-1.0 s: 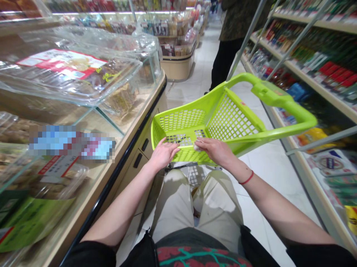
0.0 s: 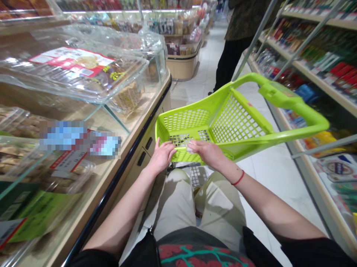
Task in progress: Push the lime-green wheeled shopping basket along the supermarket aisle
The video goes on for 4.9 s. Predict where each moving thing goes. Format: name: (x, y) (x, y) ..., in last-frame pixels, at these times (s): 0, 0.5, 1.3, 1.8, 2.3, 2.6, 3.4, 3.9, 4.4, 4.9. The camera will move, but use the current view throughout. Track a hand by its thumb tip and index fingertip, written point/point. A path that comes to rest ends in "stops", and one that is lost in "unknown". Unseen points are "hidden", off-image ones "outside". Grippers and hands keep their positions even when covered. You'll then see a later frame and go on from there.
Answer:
small white wipe: (191, 148) (206, 147) (197, 149) (183, 149) (195, 150) (200, 150) (211, 149) hidden hidden hidden
left hand: (176, 150)/(177, 150) (173, 151)/(176, 147) (173, 151)/(174, 150) (173, 152)/(175, 150) (172, 152)/(173, 153) (173, 152)/(173, 154) (172, 152)/(173, 153) (189, 157)/(193, 146) (192, 159)/(194, 148) (192, 160)/(193, 148)
right hand: (192, 150)/(186, 148) (209, 147)/(201, 146) (203, 153)/(193, 147) (189, 156)/(179, 149) (205, 156)/(193, 148) (209, 156)/(198, 147) (219, 154)/(208, 147) (201, 153)/(194, 146) (220, 152)/(213, 143) (219, 151)/(213, 141)

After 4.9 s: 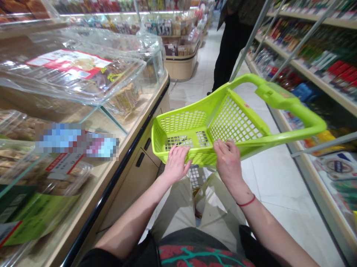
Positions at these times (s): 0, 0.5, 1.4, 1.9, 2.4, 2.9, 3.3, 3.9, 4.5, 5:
small white wipe: hidden (234, 145) (236, 144) (268, 138) (242, 143) (269, 139) (224, 146) (237, 147) (213, 154) (212, 158)
left hand: (191, 160)/(191, 148) (189, 160)/(191, 148) (188, 159)/(190, 149) (188, 159)/(190, 149) (187, 159)/(190, 149) (186, 159)/(190, 148) (186, 159)/(190, 149) (177, 164)/(179, 148) (177, 167)/(179, 155) (176, 169)/(178, 159)
right hand: (217, 151)/(211, 141) (241, 150)/(232, 141) (241, 149)/(231, 140) (273, 140)/(266, 133) (250, 147)/(239, 140) (276, 143)/(266, 134) (233, 152)/(221, 143) (245, 150)/(232, 143) (218, 156)/(208, 152) (223, 161)/(210, 156)

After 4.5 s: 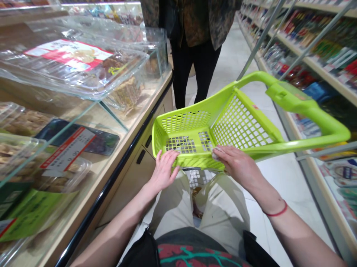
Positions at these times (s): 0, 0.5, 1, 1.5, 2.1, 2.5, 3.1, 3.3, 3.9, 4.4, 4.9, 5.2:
lime-green wheeled shopping basket: (215, 128) (215, 132) (217, 125) (215, 126) (221, 146) (225, 148) (223, 152) stops
small white wipe: (215, 155) (215, 159) (217, 145) (216, 146) (216, 177) (192, 177) (198, 183) (182, 180) (213, 184) (184, 179) (234, 185) (216, 184)
left hand: (177, 166)/(180, 155) (176, 169)/(179, 158) (181, 157)/(183, 147) (180, 160)/(183, 149) (180, 190)/(180, 172) (182, 189)/(182, 171) (182, 195)/(182, 175) (181, 195)/(181, 175) (182, 196)/(180, 175) (181, 196)/(179, 174) (183, 199)/(180, 178) (184, 201)/(180, 179)
right hand: (221, 158)/(211, 152) (226, 163)/(212, 156) (224, 147)/(213, 144) (223, 148)/(213, 145) (225, 184)/(210, 175) (201, 184)/(189, 175) (209, 190)/(193, 180) (189, 187)/(179, 177) (229, 190)/(210, 180) (192, 183)/(182, 174) (246, 192)/(231, 181) (229, 190)/(214, 181)

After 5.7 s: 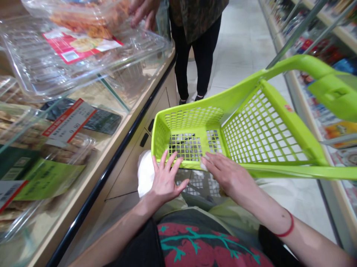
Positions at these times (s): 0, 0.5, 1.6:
small white wipe: (204, 164) (233, 165) (248, 167)
right hand: (216, 169)/(202, 160) (245, 173)/(228, 160) (263, 174)/(243, 162)

